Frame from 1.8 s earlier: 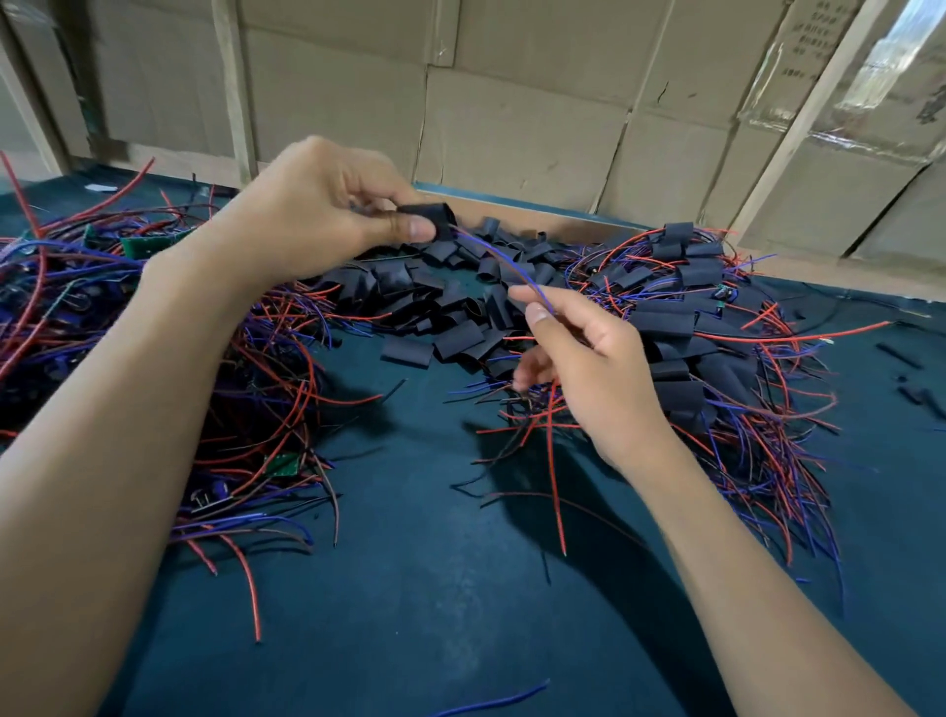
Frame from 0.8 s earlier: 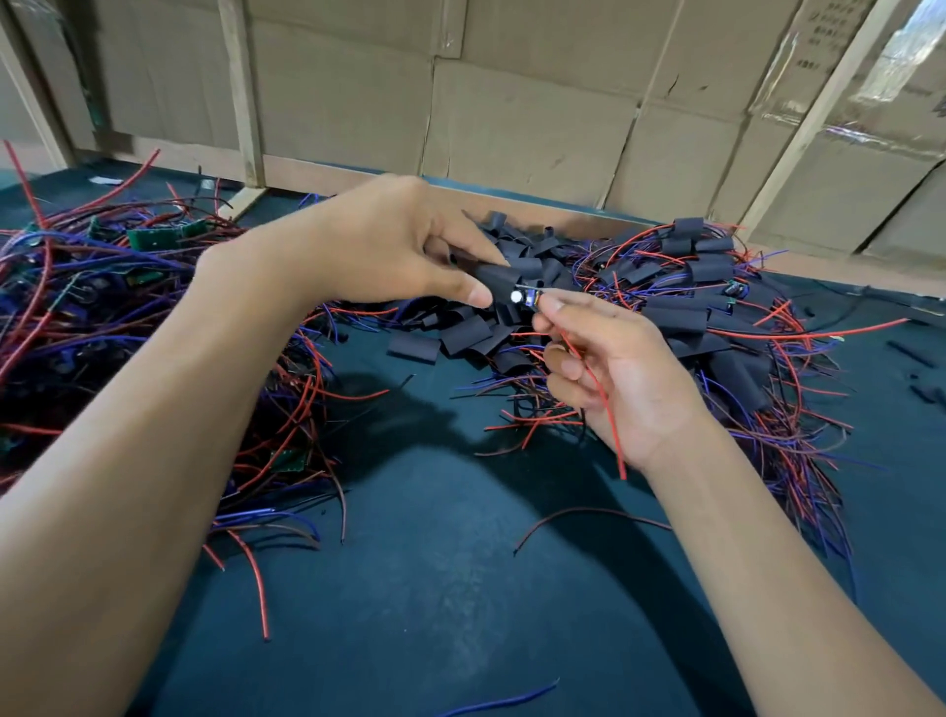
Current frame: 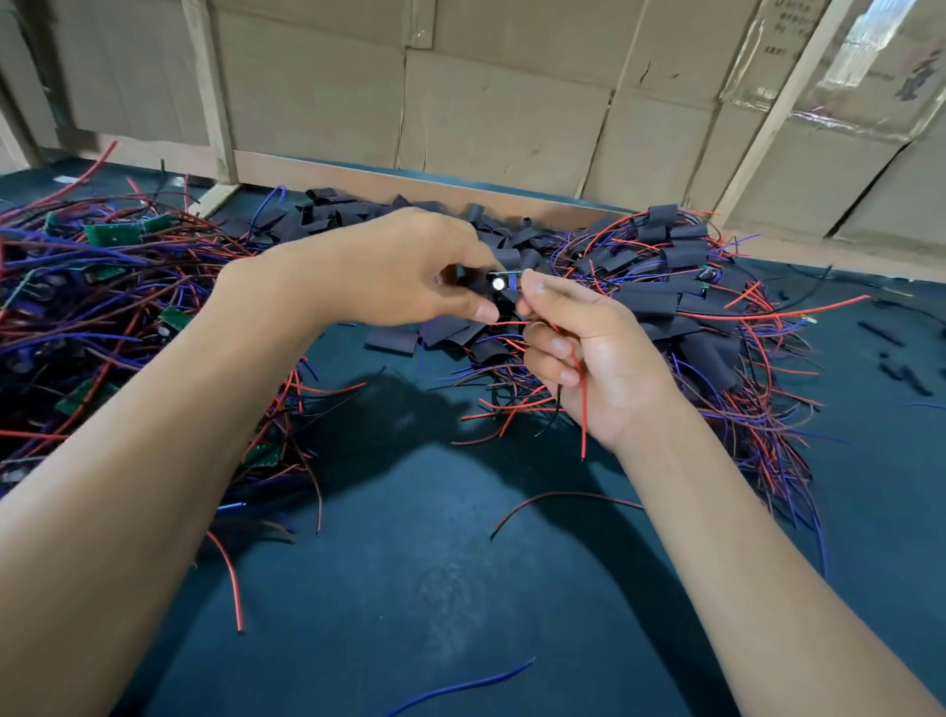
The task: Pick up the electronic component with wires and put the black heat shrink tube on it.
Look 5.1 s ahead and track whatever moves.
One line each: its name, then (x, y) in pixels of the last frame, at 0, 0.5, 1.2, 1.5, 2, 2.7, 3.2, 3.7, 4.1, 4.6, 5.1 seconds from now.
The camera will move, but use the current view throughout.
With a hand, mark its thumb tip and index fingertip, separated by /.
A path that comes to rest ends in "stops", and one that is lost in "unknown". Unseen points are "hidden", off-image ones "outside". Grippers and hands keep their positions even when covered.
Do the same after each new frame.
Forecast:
small circuit board with wires: (504, 281) (496, 291) (493, 295) (492, 299) (639, 304) hidden hidden hidden hidden hidden hidden
black heat shrink tube: (473, 281) (475, 288) (487, 292) (489, 299) (639, 304) hidden hidden hidden hidden hidden hidden
small circuit board with wires: hidden hidden hidden hidden hidden (287, 292) (443, 271) (607, 238) (600, 303) (625, 315) (625, 321)
black heat shrink tube: hidden hidden hidden hidden hidden (359, 368) (359, 368) (359, 368) (369, 369) (443, 241) (439, 224)
left hand: (495, 309)/(490, 297) (514, 341)/(453, 304) (526, 355)/(469, 308) (523, 348)/(487, 307) (297, 323)/(260, 273) (400, 250)/(391, 253) (509, 137)/(493, 150) (383, 366)/(398, 330) (374, 361)/(377, 352) (470, 277)/(479, 223) (520, 276)/(485, 165)
right hand: (522, 289)/(519, 292) (512, 297)/(505, 296) (500, 287)/(521, 310) (506, 272)/(515, 289) (647, 300)/(657, 304) (448, 290)/(452, 266) (473, 199)/(463, 184) (537, 172)/(524, 185) (503, 258)/(501, 275) (499, 218)/(500, 246) (496, 219)/(500, 256)

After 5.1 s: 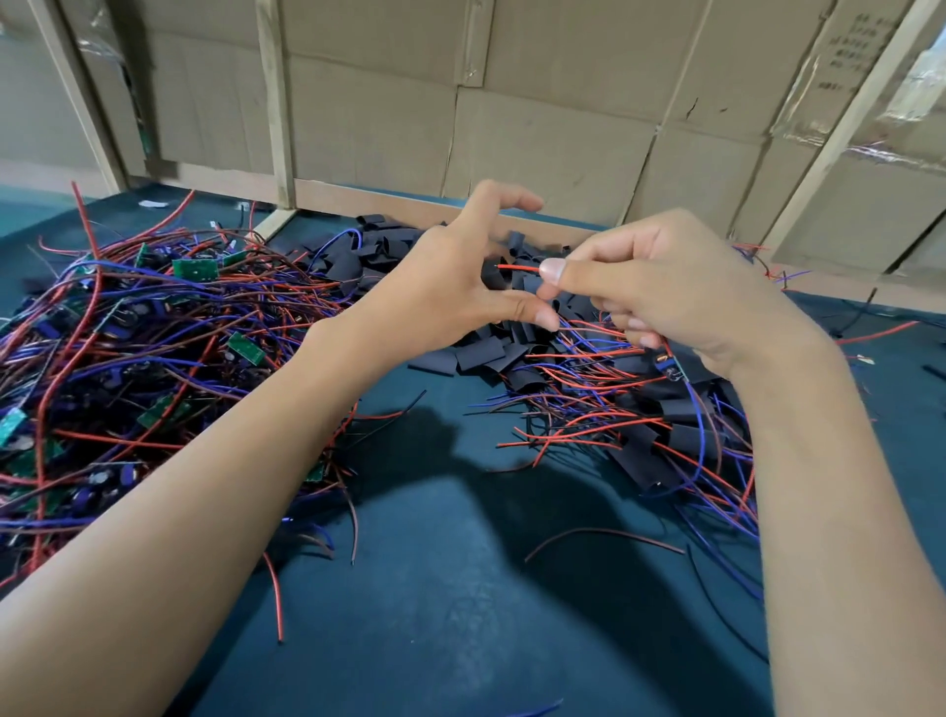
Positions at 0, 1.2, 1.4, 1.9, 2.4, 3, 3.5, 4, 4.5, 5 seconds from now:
small circuit board with wires: (668, 365) (629, 347) (612, 331) (591, 266) (497, 267) (498, 266) (496, 271) (628, 253) (722, 346) hidden
black heat shrink tube: (495, 275) hidden hidden (459, 260) (484, 272) (492, 270) (492, 273) (627, 255) (722, 348) (722, 348)
left hand: (564, 315)/(534, 207) (524, 288)/(526, 298) (480, 234)/(500, 254) (496, 261)/(490, 254) (516, 262)/(513, 233) (519, 285)/(519, 237) (512, 272)/(530, 194) (538, 281)/(533, 159) (340, 360)/(330, 349) (492, 267)/(489, 279)
right hand: (544, 261)/(545, 295) (552, 345)/(571, 327) (573, 333)/(582, 324) (559, 276)/(581, 266) (514, 270)/(515, 256) (513, 264)/(514, 252) (505, 273)/(494, 255) (652, 248)/(656, 221) (682, 310)/(706, 281) (544, 307)/(544, 305)

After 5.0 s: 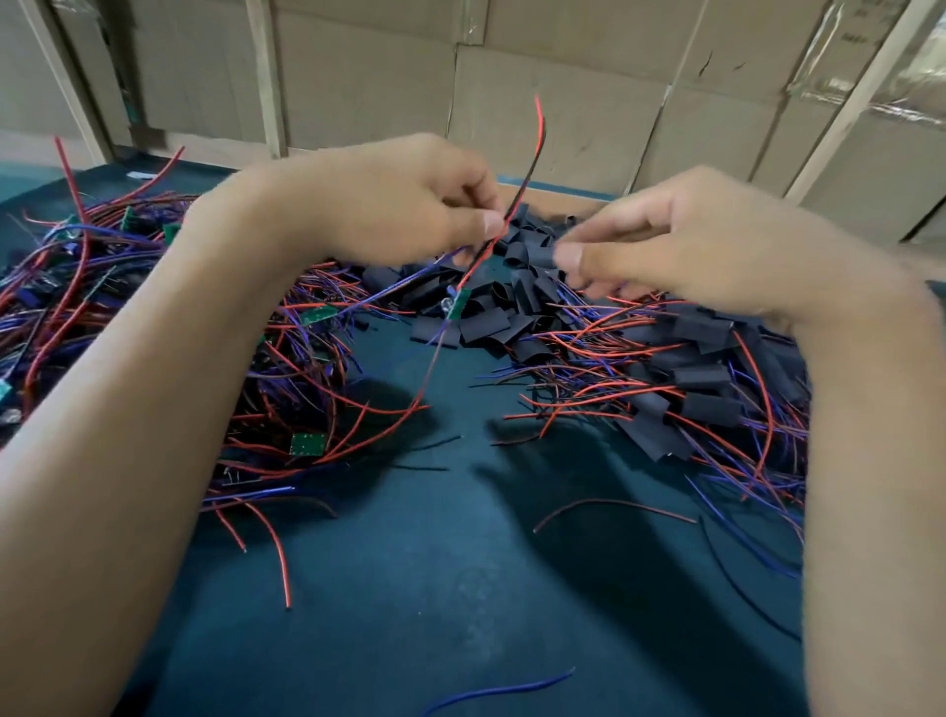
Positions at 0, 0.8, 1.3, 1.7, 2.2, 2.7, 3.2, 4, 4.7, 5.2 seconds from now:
small circuit board with wires: (455, 302) (722, 213) (662, 291) (669, 292) (691, 277) (700, 290) (653, 255) (595, 211) (558, 206) (555, 222)
black heat shrink tube: (435, 333) (435, 333) (456, 344) (515, 243) (529, 206) (529, 223) (534, 228) (437, 204) (531, 227) (533, 235)
left hand: (497, 225)/(494, 238) (446, 322)/(448, 310) (458, 356)/(456, 320) (505, 273)/(528, 213) (503, 242)/(524, 201) (497, 252)/(533, 205) (496, 257)/(533, 218) (423, 210)/(441, 186) (520, 246)/(536, 204) (511, 253)/(541, 213)
right hand: (553, 264)/(553, 264) (715, 146)/(664, 111) (609, 159)/(586, 150) (570, 179)/(560, 208) (607, 148)/(591, 179) (595, 184)/(585, 218) (595, 186)/(579, 201) (586, 224)/(596, 229) (585, 195)/(568, 198) (577, 213)/(567, 200)

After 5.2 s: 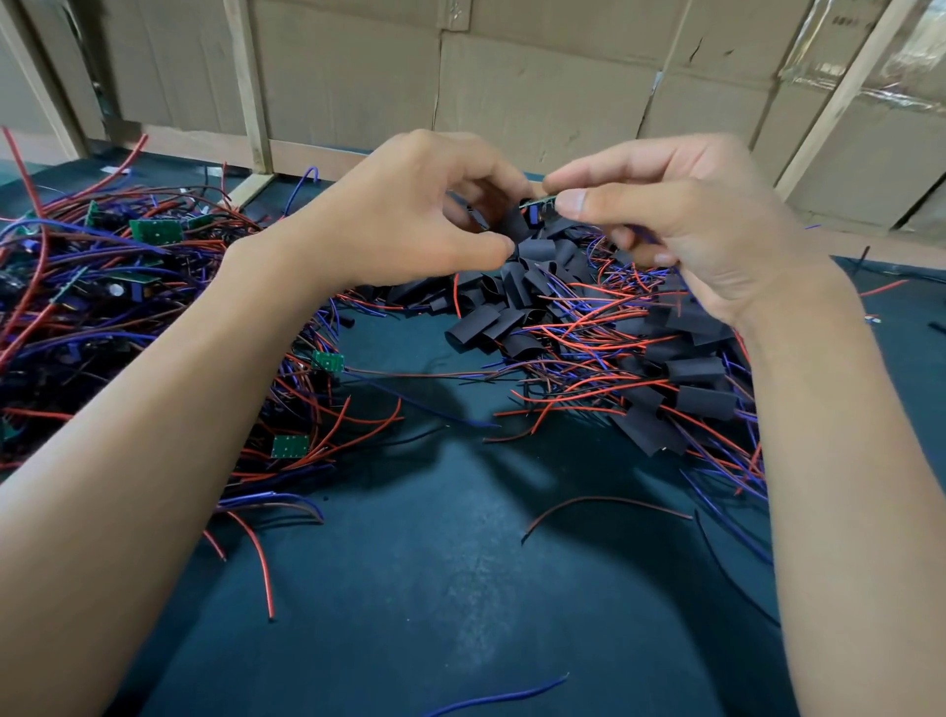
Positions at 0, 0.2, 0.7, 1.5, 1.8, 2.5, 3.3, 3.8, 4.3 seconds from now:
small circuit board with wires: (538, 208) (544, 218) (541, 229) (647, 348) stops
black heat shrink tube: (516, 223) (527, 227) (541, 229) (647, 348) stops
black heat shrink tube: (473, 325) (473, 325) (473, 325) (477, 295) (510, 170) (579, 173) (649, 188) (502, 313) (487, 285)
small circuit board with wires: (328, 362) (328, 362) (328, 362) (328, 362) (328, 362) (320, 370) (400, 154) (369, 130) (402, 123)
left hand: (496, 244)/(527, 202) (510, 253)/(530, 210) (519, 221)/(528, 179) (469, 318)/(453, 298) (508, 223)/(498, 208) (340, 394)/(334, 362) (415, 149)/(418, 153) (390, 101)/(398, 95) (413, 92)/(426, 88)
right hand: (564, 201)/(553, 187) (563, 211)/(564, 188) (559, 206)/(572, 166) (703, 216)/(697, 202) (529, 192)/(532, 198) (569, 152)/(569, 156) (617, 183)/(634, 189) (504, 342)/(478, 295) (496, 306)/(488, 282)

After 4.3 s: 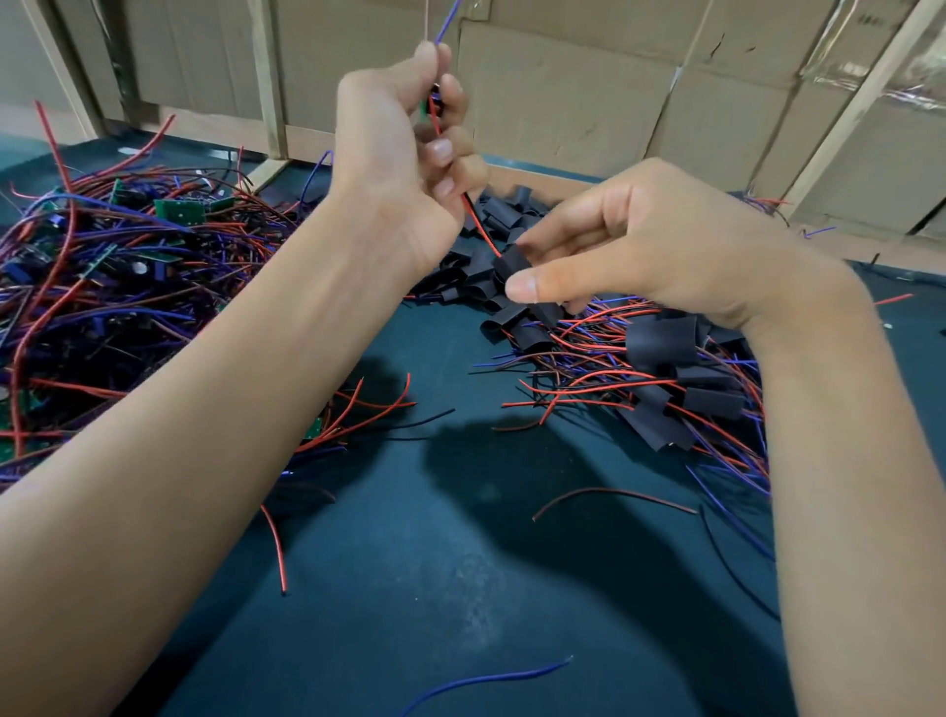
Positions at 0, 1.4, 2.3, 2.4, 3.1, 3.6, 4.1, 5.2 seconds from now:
black heat shrink tube: (513, 269) (581, 197) (717, 301) stops
small circuit board with wires: (430, 106) (573, 197) (717, 301) stops
small circuit board with wires: hidden hidden hidden hidden (517, 320) (623, 355) (643, 233) (738, 131)
left hand: (441, 76)/(455, 73) (557, 171)/(558, 197) (339, 277)/(299, 247) (367, 279)/(334, 255) (571, 70)/(571, 87) (549, 230)/(522, 227) (631, 257)/(595, 292) (523, 189)/(515, 251)
right hand: (520, 290)/(510, 269) (567, 209)/(569, 192) (707, 237)/(745, 179) (682, 226)/(712, 170) (511, 236)/(506, 245) (562, 251)/(538, 276) (666, 123)/(685, 153) (617, 131)/(604, 148)

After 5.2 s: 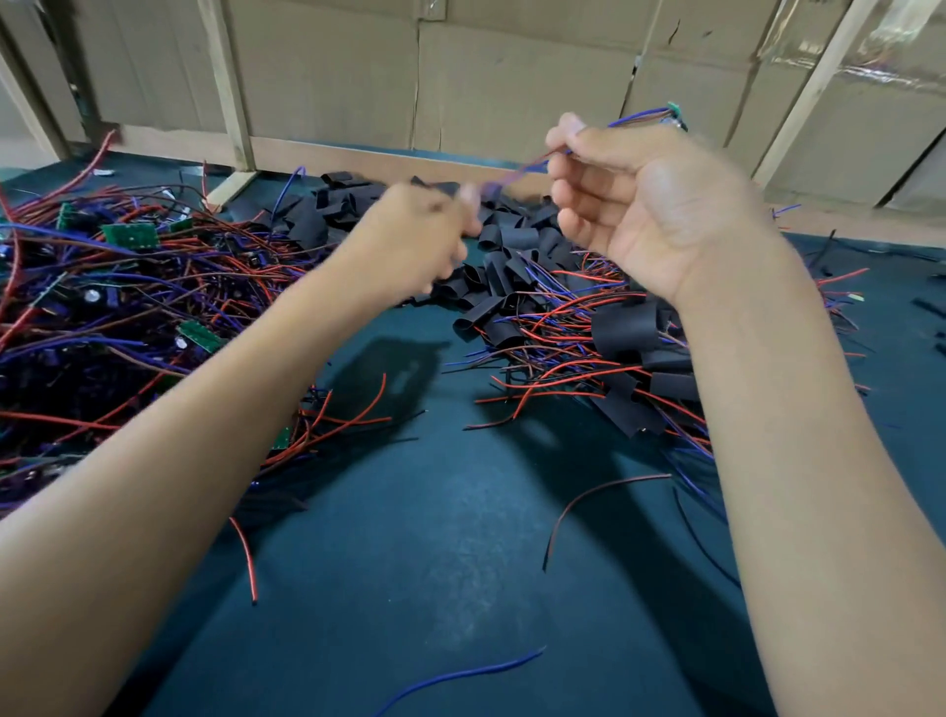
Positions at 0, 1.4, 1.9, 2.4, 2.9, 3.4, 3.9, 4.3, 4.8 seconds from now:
small circuit board with wires: (673, 117) (673, 102) (726, 54) (730, 37) (732, 35) (684, 53) (655, 84) (652, 122) (577, 180)
black heat shrink tube: (479, 313) (480, 318) (516, 253) (532, 248) (527, 249) (533, 249) (515, 220) (511, 209) (520, 213)
left hand: (476, 186)/(474, 249) (489, 336)/(477, 309) (511, 278)/(527, 234) (517, 277)/(538, 226) (518, 276)/(539, 221) (515, 278)/(533, 216) (509, 249)/(522, 198) (498, 226)/(508, 207) (508, 239)/(530, 187)
right hand: (556, 124)/(546, 141) (574, 210)/(590, 174) (600, 166)/(622, 126) (600, 160)/(618, 114) (599, 160)/(615, 120) (563, 172)/(576, 156) (538, 184)/(559, 183) (541, 204)/(539, 230) (601, 165)/(586, 166)

